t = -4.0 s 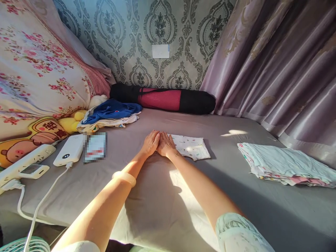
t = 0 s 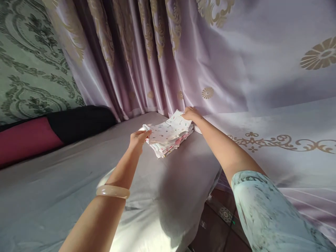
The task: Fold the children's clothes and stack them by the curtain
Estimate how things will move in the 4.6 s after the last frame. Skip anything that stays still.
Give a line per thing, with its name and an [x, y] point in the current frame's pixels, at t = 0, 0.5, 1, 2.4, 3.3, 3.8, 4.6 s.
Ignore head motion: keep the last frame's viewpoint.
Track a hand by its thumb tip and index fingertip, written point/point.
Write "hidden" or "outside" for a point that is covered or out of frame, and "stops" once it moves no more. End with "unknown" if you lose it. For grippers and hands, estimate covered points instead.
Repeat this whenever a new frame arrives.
folded white patterned garment: [169, 130] [170, 129] [169, 130] [160, 136] stops
left hand: [151, 130]/[150, 134] [157, 133]/[156, 137] [155, 138]/[153, 140] [112, 173]/[110, 167] outside unknown
right hand: [183, 116]/[184, 113] [184, 116]/[185, 114] [183, 122]/[185, 119] [161, 134]/[160, 131] [80, 188]/[76, 190] [82, 188]/[77, 191] [83, 187]/[79, 189]

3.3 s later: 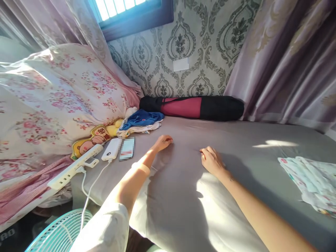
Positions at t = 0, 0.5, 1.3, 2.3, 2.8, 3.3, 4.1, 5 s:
blue Pepsi T-shirt: [143, 118] [143, 118] [147, 117] [192, 128] [213, 126] [212, 127] [205, 139] [217, 154]
left hand: [172, 141]/[173, 142] [134, 125]/[134, 122] [145, 113]/[143, 117] [200, 106]/[198, 100] [224, 105]/[225, 97] [226, 103]/[224, 92] [186, 116]/[182, 118] [196, 136]/[194, 131]
right hand: [203, 153]/[198, 152] [204, 154]/[199, 153] [204, 154]/[200, 152] [200, 152]/[199, 146] [206, 142]/[206, 144] [217, 137]/[219, 136] [236, 132]/[235, 133] [243, 134]/[241, 139]

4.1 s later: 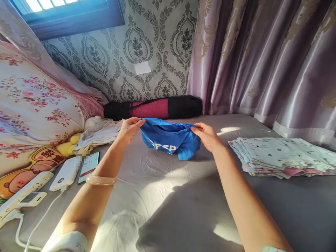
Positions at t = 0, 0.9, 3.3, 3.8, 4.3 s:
blue Pepsi T-shirt: [169, 139] [181, 150] [171, 119] [163, 122] [165, 121]
left hand: [147, 119]/[144, 122] [160, 137]/[160, 132] [131, 74]/[130, 73] [134, 76]/[134, 80] [129, 77]/[133, 79]
right hand: [190, 128]/[192, 128] [197, 128]/[198, 132] [198, 71]/[196, 79] [202, 68]/[199, 76] [200, 64]/[196, 68]

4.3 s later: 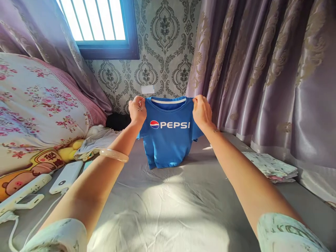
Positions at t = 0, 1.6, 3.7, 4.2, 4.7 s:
blue Pepsi T-shirt: [167, 133] [165, 184] [165, 169] stops
left hand: [146, 99]/[148, 100] [153, 143]/[153, 145] [151, 140]/[146, 145] [144, 144]/[138, 146] unknown
right hand: [194, 98]/[192, 99] [184, 146]/[185, 147] [188, 138]/[189, 145] [193, 146]/[193, 146] unknown

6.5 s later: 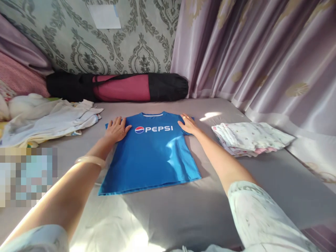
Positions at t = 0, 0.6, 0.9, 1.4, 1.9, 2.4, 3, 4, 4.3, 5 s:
left hand: [131, 127]/[127, 119] [162, 185]/[165, 176] [138, 193]/[141, 173] [103, 195]/[104, 177] [104, 189]/[107, 173] [99, 197]/[110, 188] [102, 171]/[105, 167] [109, 175]/[110, 177] [108, 170]/[106, 173] [142, 167]/[141, 159]
right hand: [180, 121]/[181, 116] [190, 166]/[186, 159] [196, 181]/[188, 164] [197, 171]/[189, 164] [203, 170]/[193, 166] [205, 176]/[194, 176] [186, 158]/[183, 160] [171, 143]/[174, 133] [171, 143]/[174, 133] [170, 147]/[174, 137]

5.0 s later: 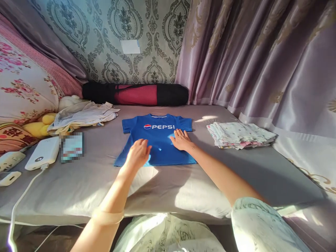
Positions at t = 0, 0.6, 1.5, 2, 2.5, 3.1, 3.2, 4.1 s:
left hand: [148, 147]/[147, 143] [167, 157]/[168, 153] [153, 121]/[150, 122] [152, 120]/[150, 116] [152, 119]/[149, 116] [174, 123]/[177, 121] [178, 124]/[179, 122] [193, 123]/[189, 123]
right hand: [170, 137]/[174, 131] [177, 162]/[175, 158] [166, 122]/[168, 119] unknown

